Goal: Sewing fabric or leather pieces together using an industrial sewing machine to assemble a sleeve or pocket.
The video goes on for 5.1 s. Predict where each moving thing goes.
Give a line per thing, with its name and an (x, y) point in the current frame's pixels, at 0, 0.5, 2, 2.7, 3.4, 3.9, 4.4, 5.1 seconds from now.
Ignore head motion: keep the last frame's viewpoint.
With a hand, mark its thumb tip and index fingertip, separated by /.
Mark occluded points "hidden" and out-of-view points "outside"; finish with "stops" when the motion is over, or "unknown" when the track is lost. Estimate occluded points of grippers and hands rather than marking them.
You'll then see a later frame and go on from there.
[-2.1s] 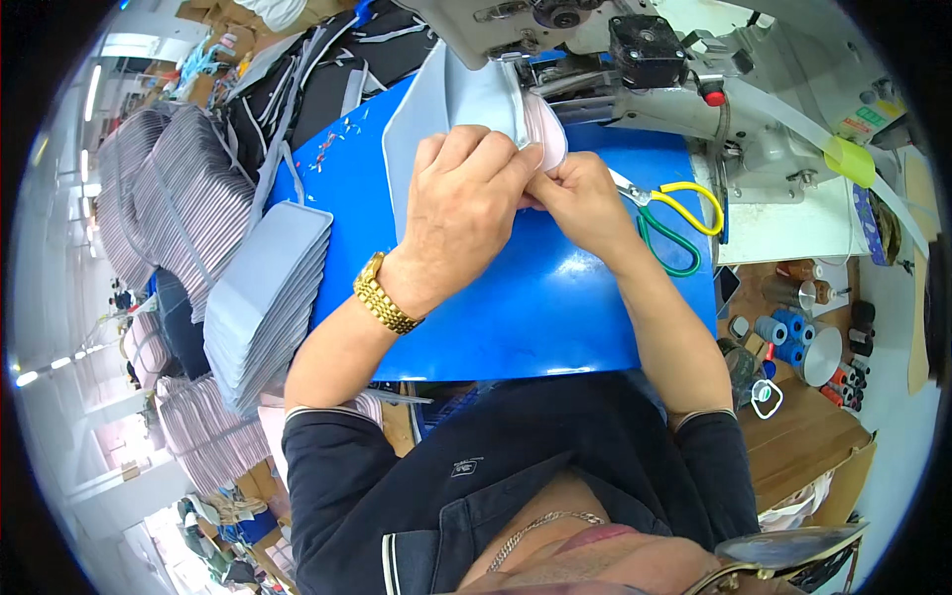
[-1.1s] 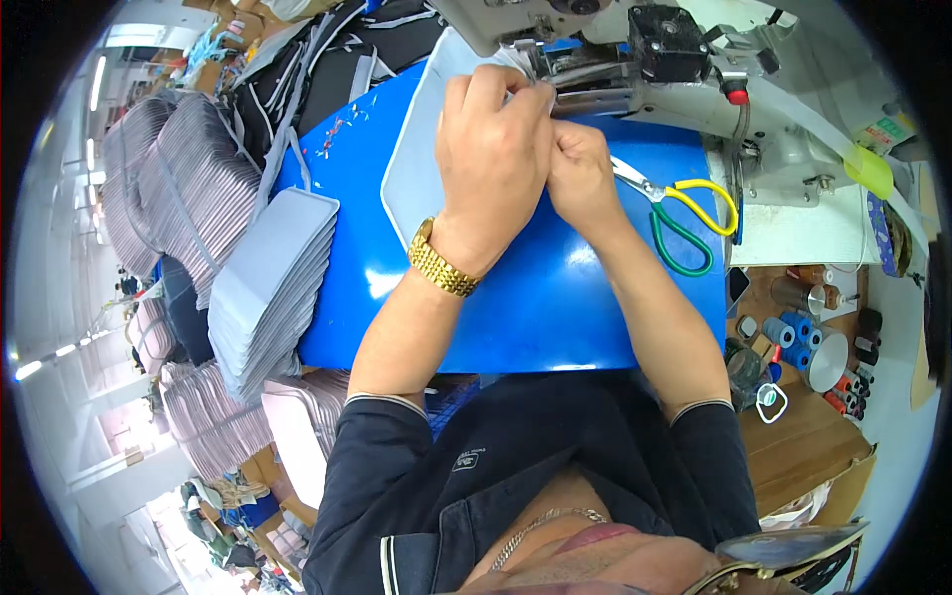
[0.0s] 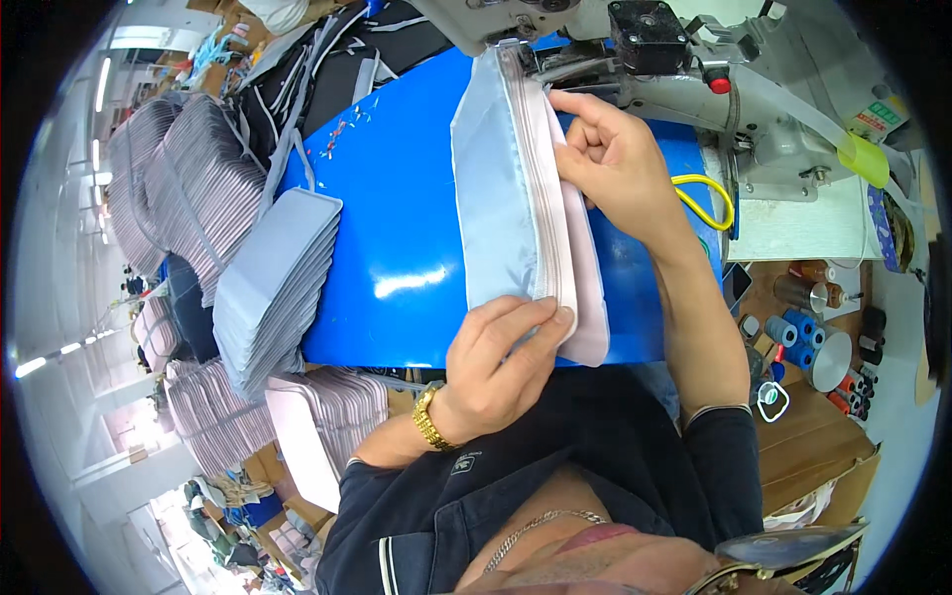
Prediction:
grey-blue and pink zippered fabric pouch: (524, 201) (521, 172) (488, 112) (464, 113) (458, 112) (478, 183) (500, 173) (479, 132)
left hand: (545, 341)/(563, 315) (558, 273)/(574, 253) (494, 158)/(519, 107) (512, 181)/(539, 145) (526, 117)/(541, 94) (544, 106)/(538, 87) (531, 153)/(535, 126) (540, 159)/(541, 131)
right hand: (554, 150)/(547, 112) (562, 158)/(555, 121) (542, 164)/(529, 165) (512, 166)/(494, 196) (512, 131)/(497, 169) (535, 129)/(536, 167) (556, 182)/(584, 199) (546, 166)/(549, 200)

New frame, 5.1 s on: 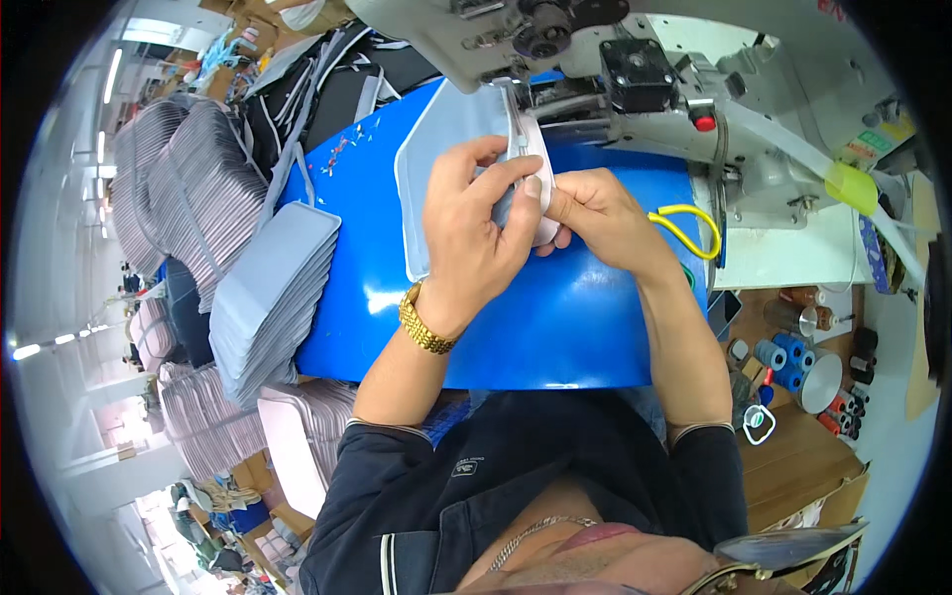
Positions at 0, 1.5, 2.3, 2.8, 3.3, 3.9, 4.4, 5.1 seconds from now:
grey-blue and pink zippered fabric pouch: (473, 164) (443, 157) (432, 169) (499, 267) (524, 260) (524, 239) (506, 216) (492, 173)
left hand: (529, 192)/(532, 165) (487, 203)/(512, 157) (521, 139)/(528, 123) (525, 148)/(530, 128) (522, 149)/(525, 127) (515, 129)/(508, 107) (537, 212)/(506, 237) (511, 98)/(501, 131)
right hand: (536, 199)/(538, 230) (496, 193)/(498, 219) (503, 150)/(484, 179) (533, 154)/(540, 191) (543, 179)/(572, 203) (698, 136)/(694, 169) (549, 214)/(548, 169) (564, 173)/(562, 143)

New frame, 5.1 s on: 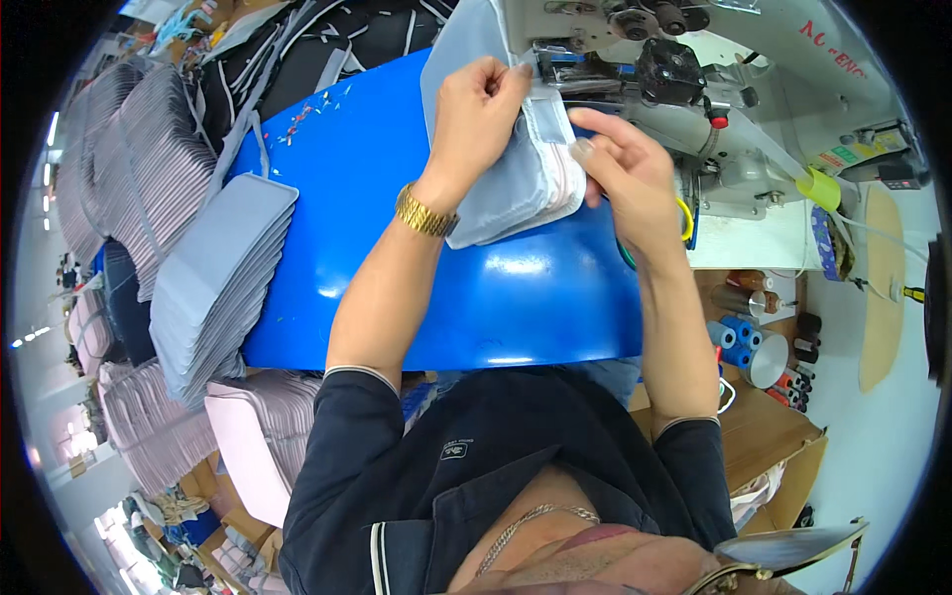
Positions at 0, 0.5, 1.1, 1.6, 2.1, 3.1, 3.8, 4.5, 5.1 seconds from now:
grey-blue and pink zippered fabric pouch: (498, 141) (496, 102) (494, 100) (442, 112) (463, 137) hidden outside stops
metal swing-away tape binder: (586, 86) (586, 86) (586, 86) (586, 86) (586, 86) (586, 86) (586, 86) (586, 86) (631, 102)
left hand: (528, 71)/(508, 102) (546, 97)/(524, 119) (542, 97)/(527, 116) (488, 124)/(475, 140) (524, 162)/(508, 172) (494, 36)/(489, 33) (498, 180)/(495, 164) (493, 177)/(494, 166) (516, 144)/(497, 115)

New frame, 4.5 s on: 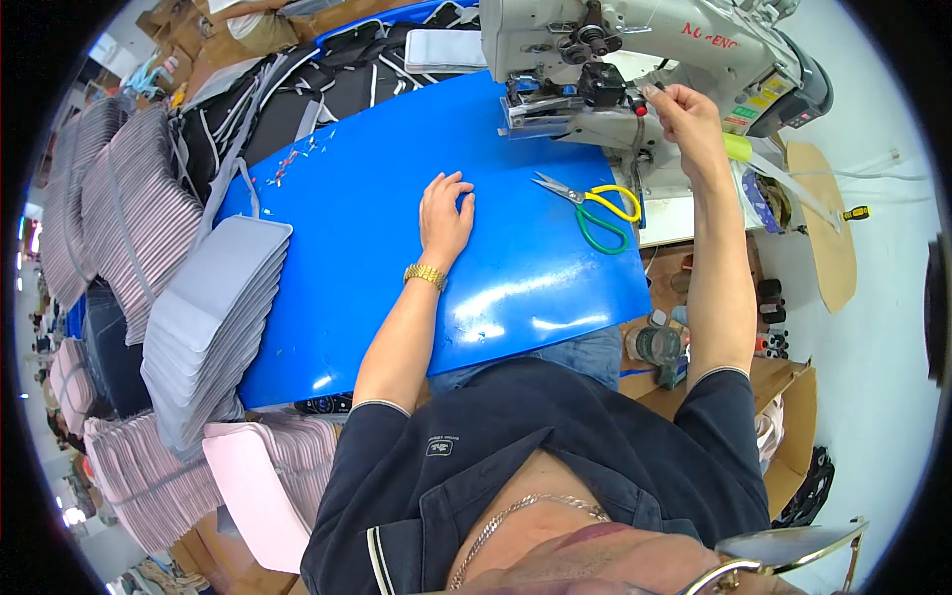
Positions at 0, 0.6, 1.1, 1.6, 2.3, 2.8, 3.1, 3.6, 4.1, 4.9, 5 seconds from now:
metal bobbin with white thread: hidden (531, 103) (531, 103) (533, 95) (719, 76) (742, 4) (734, 5) outside outside hidden hidden
metal swing-away tape binder: (547, 106) (577, 111) hidden hidden (579, 111) (579, 111) (579, 111) (579, 111) (579, 111) hidden hidden
left hand: (469, 197)/(468, 188) (489, 163)/(471, 142) (541, 117)/(529, 91) (539, 110)/(539, 88) (432, 24)/(429, 12) outside (700, 1)/outside unknown
right hand: (644, 90)/(658, 112) (621, 119)/(606, 108) (539, 113)/(528, 110) (554, 104)/(546, 102) (732, 77)/(718, 77) (755, 4)/outside (748, 6)/outside outside outside/(713, 0) (767, 10)/(756, 10) (792, 37)/(789, 38)

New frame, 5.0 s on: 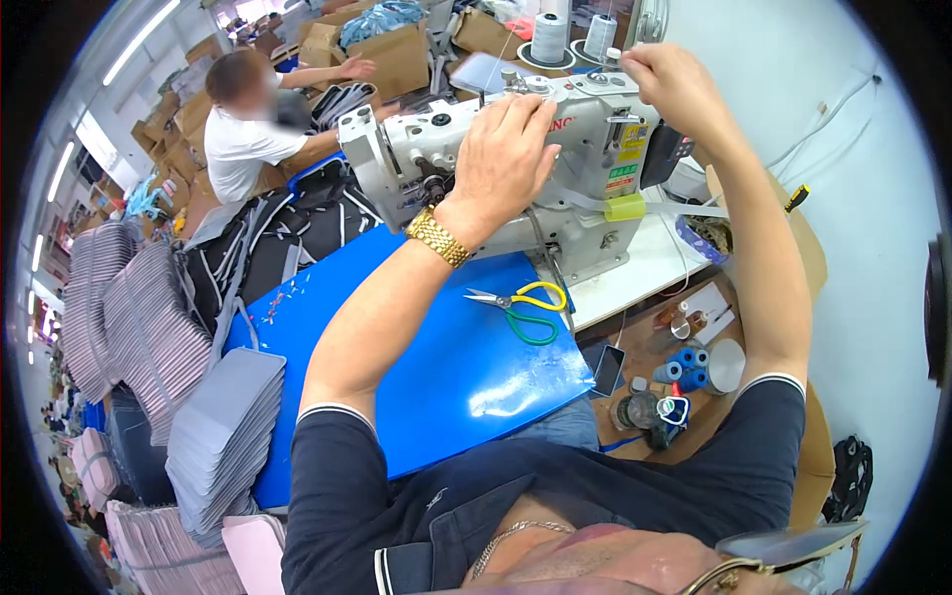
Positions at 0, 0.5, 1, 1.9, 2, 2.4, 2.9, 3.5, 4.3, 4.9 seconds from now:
left hand: (556, 148)/(556, 107) (545, 143)/(546, 129) (546, 143)/(543, 135) (550, 141)/(553, 105) (551, 142)/(556, 107) (548, 141)/(549, 109) (548, 141)/(548, 109) (550, 138)/(550, 107) (555, 134)/(549, 123) (553, 143)/(552, 123)
right hand: (627, 72)/(630, 73) (647, 91)/(655, 89) (542, 80)/(547, 74) (567, 65)/(555, 65) (554, 59)/(541, 57) (579, 71)/(572, 70) (532, 61)/(538, 56) (579, 76)/(586, 71) (598, 71)/(612, 66) (553, 59)/(562, 54)

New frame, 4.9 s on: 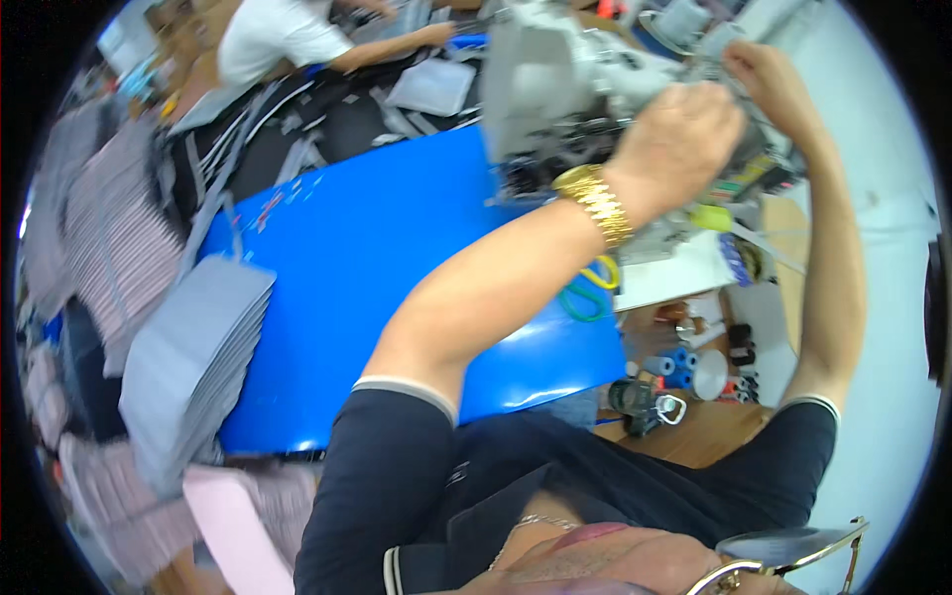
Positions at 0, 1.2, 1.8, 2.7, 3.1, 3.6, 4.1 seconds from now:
metal bobbin full of white thread: hidden hidden hidden hidden hidden (562, 343) (505, 327)
left hand: (714, 144)/(723, 126) (706, 141)/(731, 111) (708, 138)/(733, 110) (703, 137)/(724, 105) (709, 133)/(729, 103) (551, 356)/(562, 325) (504, 338)/(505, 325)
right hand: (729, 60)/(734, 59) (736, 82)/(745, 84) (739, 87)/(744, 86) (706, 31)/(715, 50) unknown

